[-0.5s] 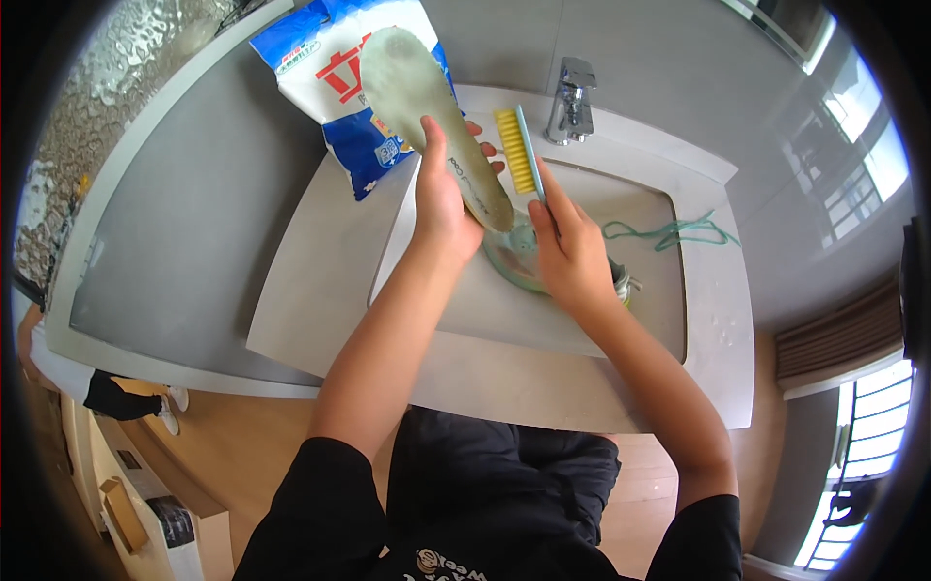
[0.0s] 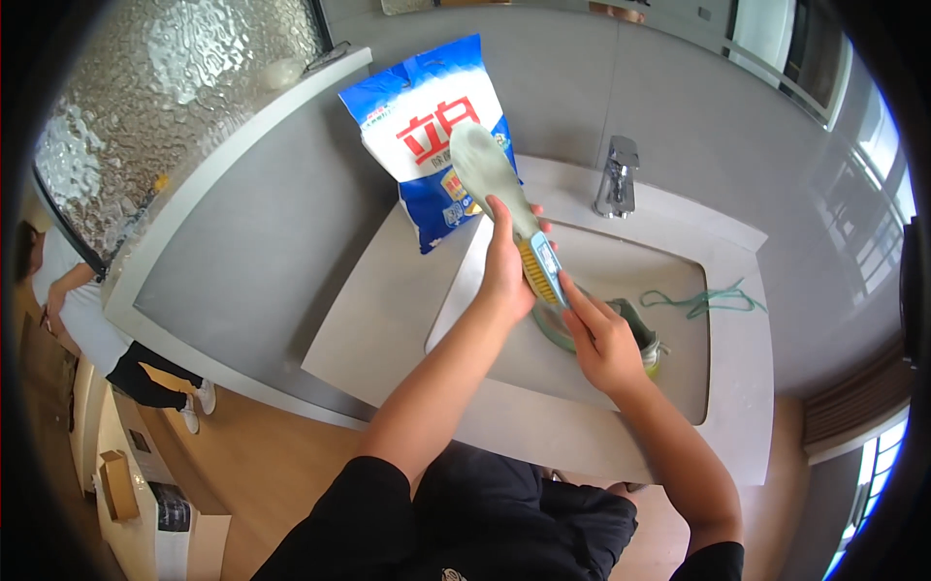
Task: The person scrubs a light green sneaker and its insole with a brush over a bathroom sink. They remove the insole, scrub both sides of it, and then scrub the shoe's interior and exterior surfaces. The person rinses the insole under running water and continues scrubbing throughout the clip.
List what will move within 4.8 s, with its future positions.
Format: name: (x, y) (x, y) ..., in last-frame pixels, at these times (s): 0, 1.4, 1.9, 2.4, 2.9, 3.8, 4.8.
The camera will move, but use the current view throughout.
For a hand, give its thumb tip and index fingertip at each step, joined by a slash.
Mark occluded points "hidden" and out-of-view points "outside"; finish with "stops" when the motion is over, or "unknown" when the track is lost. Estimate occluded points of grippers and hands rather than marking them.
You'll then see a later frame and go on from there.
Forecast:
pale green insole: (500, 200) (532, 229) (579, 262) (582, 286) (591, 305) (589, 303) (585, 289)
blue scrub brush with yellow bristles: (547, 272) (585, 294) (608, 232) (590, 236) (581, 265) (620, 240) (630, 238)
left hand: (483, 198)/(536, 211) (508, 211)/(548, 210) (593, 294)/(600, 243) (585, 285)/(592, 257) (592, 307)/(601, 275) (591, 307)/(602, 269) (581, 304)/(592, 282)
right hand: (569, 318)/(563, 274) (617, 341)/(605, 295) (637, 280)/(627, 238) (621, 292)/(604, 255) (626, 310)/(604, 267) (647, 296)/(626, 254) (642, 290)/(642, 253)

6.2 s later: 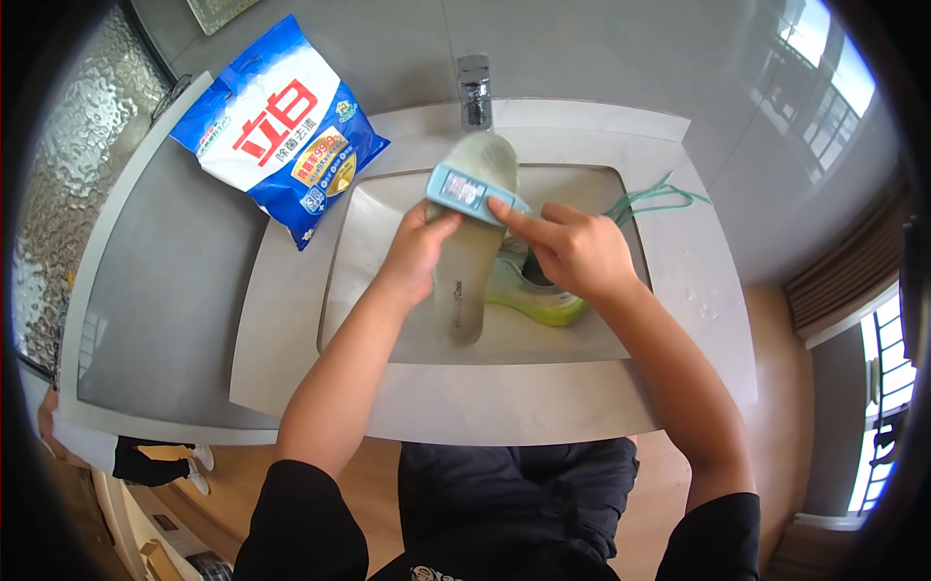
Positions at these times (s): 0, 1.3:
pale green insole: (471, 240) (426, 211)
left hand: (459, 200)/(473, 195) (403, 172)/(418, 167)
right hand: (535, 228)/(495, 197) (515, 241)/(491, 207)

